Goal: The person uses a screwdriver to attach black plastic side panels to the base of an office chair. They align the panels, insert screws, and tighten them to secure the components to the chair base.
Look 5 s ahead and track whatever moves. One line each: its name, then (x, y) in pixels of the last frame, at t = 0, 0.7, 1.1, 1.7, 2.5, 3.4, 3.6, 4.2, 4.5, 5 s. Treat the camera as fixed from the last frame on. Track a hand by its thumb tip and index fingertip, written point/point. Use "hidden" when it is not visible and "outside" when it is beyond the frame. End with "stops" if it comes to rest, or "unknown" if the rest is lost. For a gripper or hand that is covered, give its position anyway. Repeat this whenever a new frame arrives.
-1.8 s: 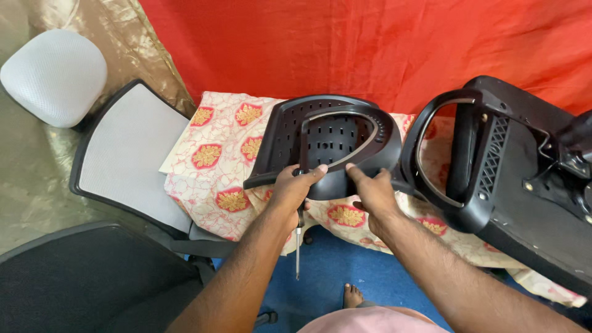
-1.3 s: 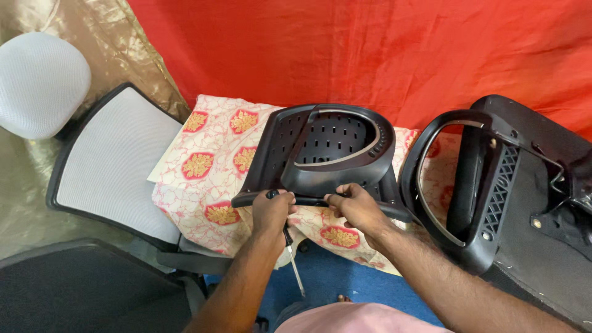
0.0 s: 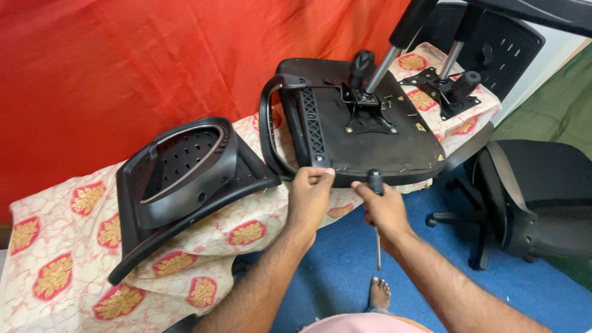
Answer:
black-handled screwdriver: (376, 208) (419, 138) (357, 146) (362, 138) (375, 141) (383, 145) (388, 137) (356, 102) (344, 113) (348, 118)
black office chair seat with base and armrest: (361, 125) (353, 115) (348, 129) (354, 120) (365, 111) (368, 103) (366, 102) (353, 113) (344, 115) (349, 117)
bunch of small metal screws: (392, 102) (392, 102) (392, 102) (386, 89) (399, 82) (405, 97) stops
left hand: (330, 173)/(326, 174) (379, 123)/(371, 130) (362, 111)/(359, 119) (368, 106)/(364, 113) (375, 111)/(371, 118) (376, 111)/(373, 123) (368, 104)/(380, 121) (295, 131)/(283, 141) (299, 139)/(284, 150) (315, 136)/(305, 144)
right hand: (358, 186)/(364, 195) (403, 131)/(404, 127) (404, 122)/(421, 116) (375, 105)/(369, 88) (389, 82)/(394, 85) (409, 81)/(407, 79) (391, 111)/(383, 109) (359, 93)/(361, 77) (347, 104)/(353, 85) (350, 114)/(359, 94)

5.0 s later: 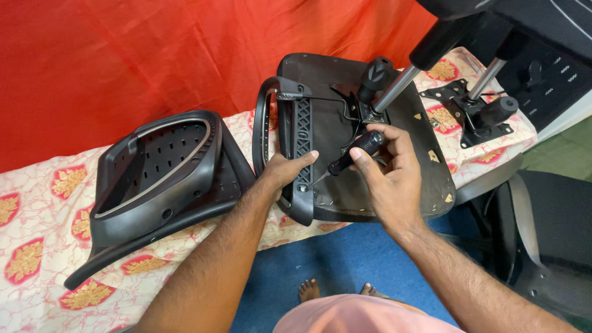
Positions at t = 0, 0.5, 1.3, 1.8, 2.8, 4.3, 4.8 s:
black-handled screwdriver: (350, 157) (342, 146) (332, 150) (328, 149) (387, 157) (438, 237) (436, 228)
left hand: (316, 157)/(304, 161) (311, 150)/(305, 154) (311, 153)/(303, 154) (310, 153)/(303, 154) (312, 150)/(302, 154) (304, 142)/(299, 155) (305, 144)/(300, 151)
right hand: (353, 154)/(368, 130) (344, 139)/(361, 114) (341, 128)/(351, 118) (348, 140)/(350, 121) (433, 129)/(427, 122) (443, 185)/(435, 195) (444, 181)/(450, 185)

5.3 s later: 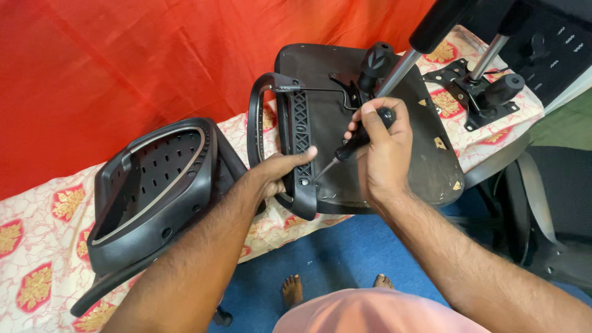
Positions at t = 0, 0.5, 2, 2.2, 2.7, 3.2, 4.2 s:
black-handled screwdriver: (353, 144) (341, 142) (328, 147) (329, 143) (336, 143) (336, 144) (342, 145)
left hand: (314, 149)/(314, 161) (318, 157)/(308, 152) (319, 153)/(312, 147) (319, 153)/(311, 146) (320, 154)/(310, 148) (321, 155)/(307, 145) (323, 155)/(305, 147)
right hand: (367, 107)/(371, 107) (352, 104)/(348, 105) (340, 138)/(341, 123) (347, 131)/(341, 120) (358, 128)/(350, 113) (355, 129)/(350, 115) (353, 130)/(361, 119)

